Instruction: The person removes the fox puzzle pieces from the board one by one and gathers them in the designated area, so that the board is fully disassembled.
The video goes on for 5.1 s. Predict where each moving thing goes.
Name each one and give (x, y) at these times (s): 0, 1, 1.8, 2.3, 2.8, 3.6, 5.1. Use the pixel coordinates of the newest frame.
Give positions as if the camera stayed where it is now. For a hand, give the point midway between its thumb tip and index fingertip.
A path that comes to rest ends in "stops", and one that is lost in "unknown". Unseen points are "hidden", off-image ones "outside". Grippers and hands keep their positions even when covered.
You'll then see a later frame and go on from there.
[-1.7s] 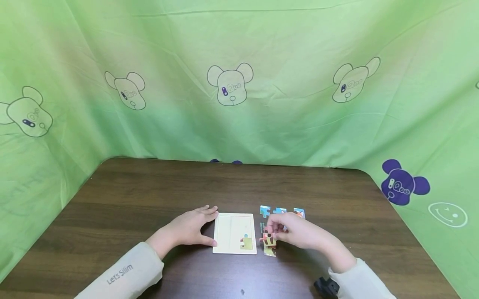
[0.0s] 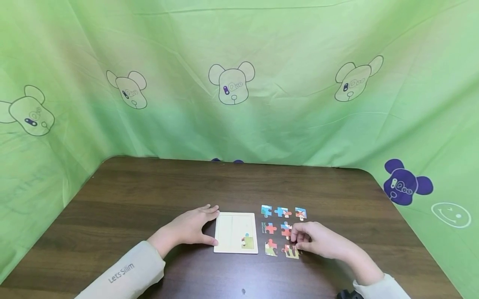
green corner puzzle piece: (248, 242) (248, 242) (248, 242) (249, 242) (249, 241) (248, 243) (264, 243)
right hand: (306, 245) (267, 233) (258, 242) (259, 243) (259, 242) (260, 240) (275, 239)

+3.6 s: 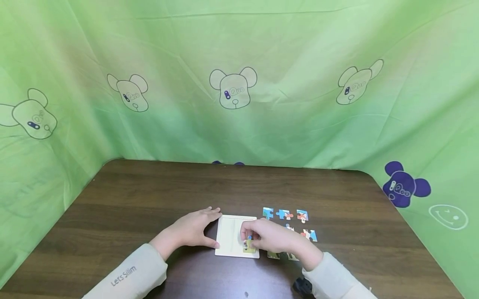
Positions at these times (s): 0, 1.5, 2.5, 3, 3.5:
green corner puzzle piece: (249, 246) (265, 246) (289, 247) (298, 248) hidden
right hand: (261, 243) (277, 242) (298, 243) (307, 244) unknown

